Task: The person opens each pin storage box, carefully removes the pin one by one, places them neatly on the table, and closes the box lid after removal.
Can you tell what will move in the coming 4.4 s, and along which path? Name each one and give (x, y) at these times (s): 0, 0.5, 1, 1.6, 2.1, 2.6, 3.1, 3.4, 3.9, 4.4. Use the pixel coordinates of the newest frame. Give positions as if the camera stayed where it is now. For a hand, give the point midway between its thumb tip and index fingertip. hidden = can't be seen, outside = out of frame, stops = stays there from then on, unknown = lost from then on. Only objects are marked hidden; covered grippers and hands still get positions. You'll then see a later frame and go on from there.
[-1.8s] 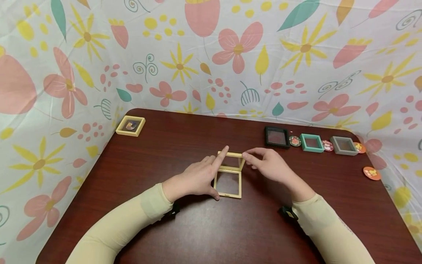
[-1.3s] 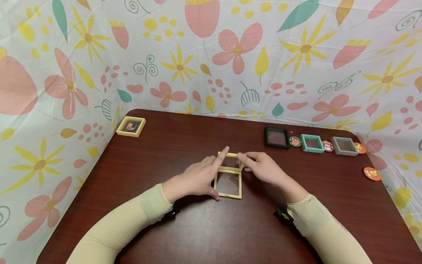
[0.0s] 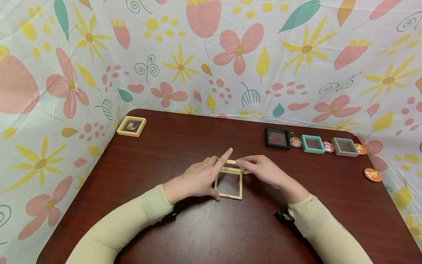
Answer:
left hand: (232, 177) (233, 179) (230, 180) (230, 183) (229, 183) (229, 185) (229, 185) (229, 185) (222, 163) (177, 121)
right hand: (244, 162) (241, 172) (239, 181) (238, 183) stops

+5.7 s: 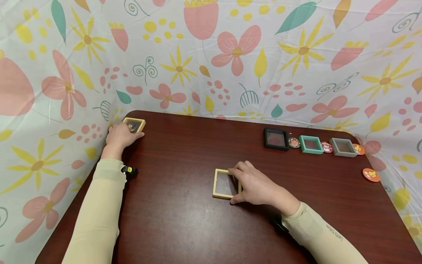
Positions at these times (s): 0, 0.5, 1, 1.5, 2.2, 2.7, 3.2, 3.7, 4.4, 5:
yellow pin display box: (228, 184) (230, 183) (274, 157) (329, 166) (343, 170) (346, 170) stops
yellow pin display box: (132, 128) (133, 128) (132, 127) (132, 127) (132, 127) (132, 127) (132, 128) (154, 128) (208, 160) (217, 177)
round dark blue character pin: (132, 128) (132, 128) (132, 128) (132, 128) (132, 128) (132, 128) (132, 128) (154, 128) (208, 160) (217, 177)
left hand: (142, 132) (141, 132) (141, 132) (141, 132) (141, 132) (141, 132) (142, 132) (164, 133) (215, 160) (224, 180)
right hand: (235, 187) (239, 182) (283, 158) (338, 166) (354, 170) (359, 167) stops

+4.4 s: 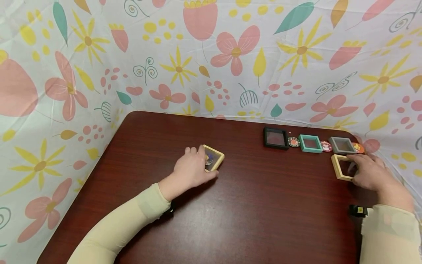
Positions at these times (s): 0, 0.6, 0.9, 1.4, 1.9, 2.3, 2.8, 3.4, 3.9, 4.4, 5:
yellow pin display box: (208, 159) (217, 176) (217, 177) (216, 177) (220, 179) (222, 180) (224, 183) (224, 185) stops
round dark blue character pin: (208, 159) (217, 176) (217, 177) (215, 176) (219, 178) (221, 180) (223, 182) (223, 185) stops
left hand: (215, 160) (224, 179) (224, 180) (219, 185) (219, 186) (219, 185) (221, 179) (220, 187) (220, 189) (220, 187) (222, 183)
right hand: (359, 167) (358, 167) (358, 164) (304, 148) (246, 174) (234, 181) (235, 183) (236, 186) (236, 188) (236, 187) (239, 178)

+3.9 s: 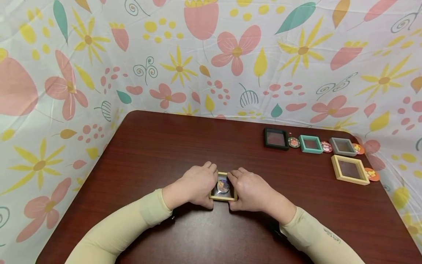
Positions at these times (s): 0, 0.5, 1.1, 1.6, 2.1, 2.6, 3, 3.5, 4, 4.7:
left hand: (220, 189) (220, 187) (222, 183) (226, 180) stops
right hand: (236, 188) (236, 187) (239, 179) (241, 170) (243, 167) (244, 165) (246, 156) (246, 161) (231, 185) (231, 193)

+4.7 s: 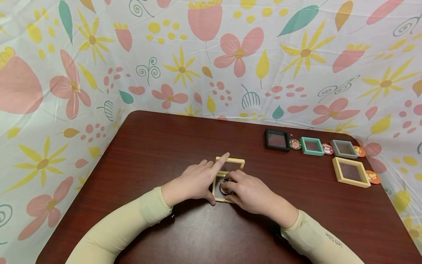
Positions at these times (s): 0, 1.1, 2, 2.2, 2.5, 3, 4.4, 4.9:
round dark blue character pin: (226, 188) (229, 184) (289, 151) (303, 152) (316, 158) (322, 164) (327, 169) (328, 169)
right hand: (232, 194) (237, 189) (291, 154) (303, 154) (320, 159) (327, 164) (336, 167) (314, 153)

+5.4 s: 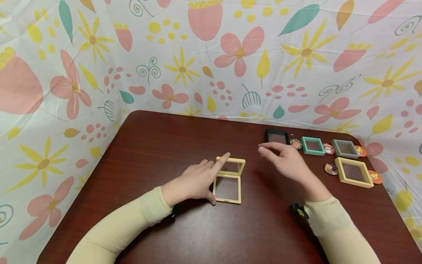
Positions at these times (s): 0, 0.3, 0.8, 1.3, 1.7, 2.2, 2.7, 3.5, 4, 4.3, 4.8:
right hand: (267, 148) (252, 155) (246, 162) (245, 171) (243, 182) (240, 186) stops

